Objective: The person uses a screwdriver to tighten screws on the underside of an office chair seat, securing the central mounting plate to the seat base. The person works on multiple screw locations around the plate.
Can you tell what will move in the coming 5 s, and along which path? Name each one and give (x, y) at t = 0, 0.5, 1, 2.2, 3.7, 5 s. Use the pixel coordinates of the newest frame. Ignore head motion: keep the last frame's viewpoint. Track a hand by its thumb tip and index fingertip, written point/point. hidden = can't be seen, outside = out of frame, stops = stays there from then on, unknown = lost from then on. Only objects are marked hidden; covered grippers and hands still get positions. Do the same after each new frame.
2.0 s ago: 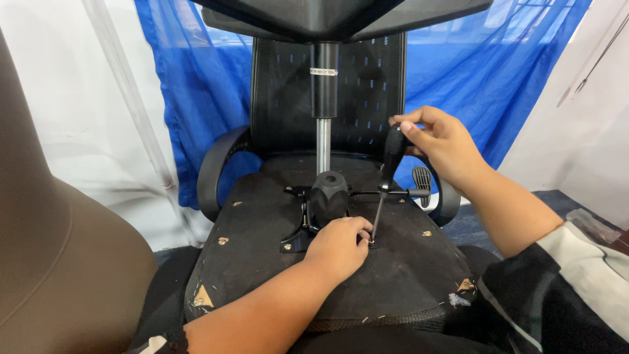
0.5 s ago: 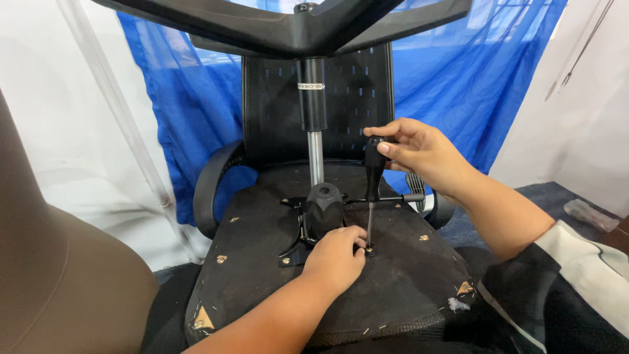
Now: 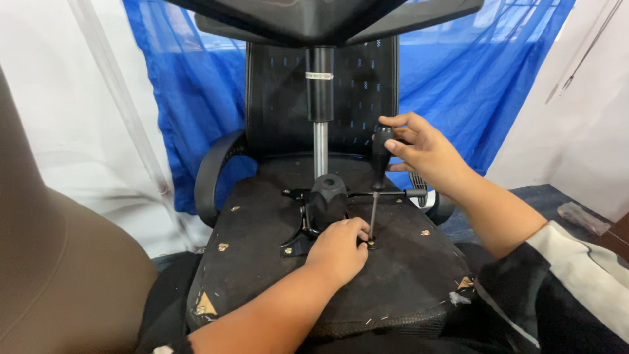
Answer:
black-handled screwdriver: (378, 175) (380, 177) (379, 175) (270, 136) (283, 160) (275, 163)
left hand: (364, 247)/(366, 236) (365, 247)/(367, 236) (358, 245)/(359, 234) (320, 273)/(332, 240) (290, 246)/(285, 248) (253, 240)/(234, 229)
right hand: (389, 144)/(381, 123) (392, 142)/(385, 122) (388, 141)/(390, 121) (267, 111)/(274, 81) (284, 136)/(293, 114) (273, 129)/(278, 108)

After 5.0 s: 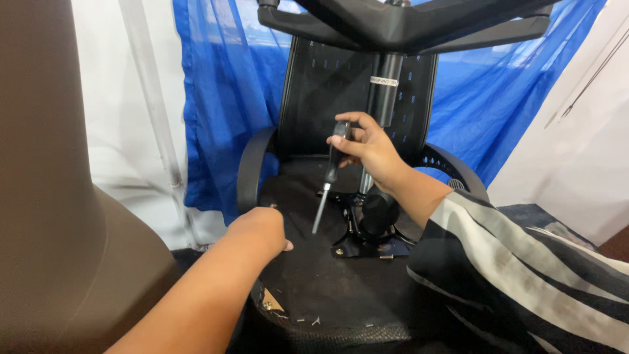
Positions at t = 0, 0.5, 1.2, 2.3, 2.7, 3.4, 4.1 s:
black-handled screwdriver: (330, 172) (297, 179) (306, 180) (304, 178) (305, 181) (301, 177) (302, 177)
left hand: (292, 246)/(269, 234) (276, 239)/(266, 234) stops
right hand: (336, 139)/(338, 119) (309, 158)/(315, 136) (318, 155)/(315, 141) (323, 149)/(313, 141) (320, 146)/(323, 150) (324, 142)/(319, 132) (325, 141)/(319, 134)

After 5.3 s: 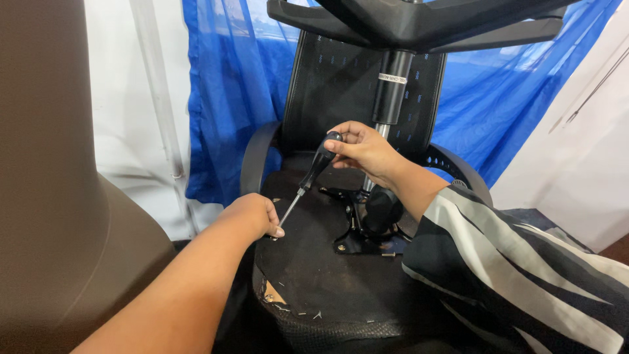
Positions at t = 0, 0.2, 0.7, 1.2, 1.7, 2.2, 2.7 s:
right hand: (328, 143)/(329, 137) (328, 143)/(334, 142) (331, 138)/(320, 128) (329, 136)/(323, 133) stops

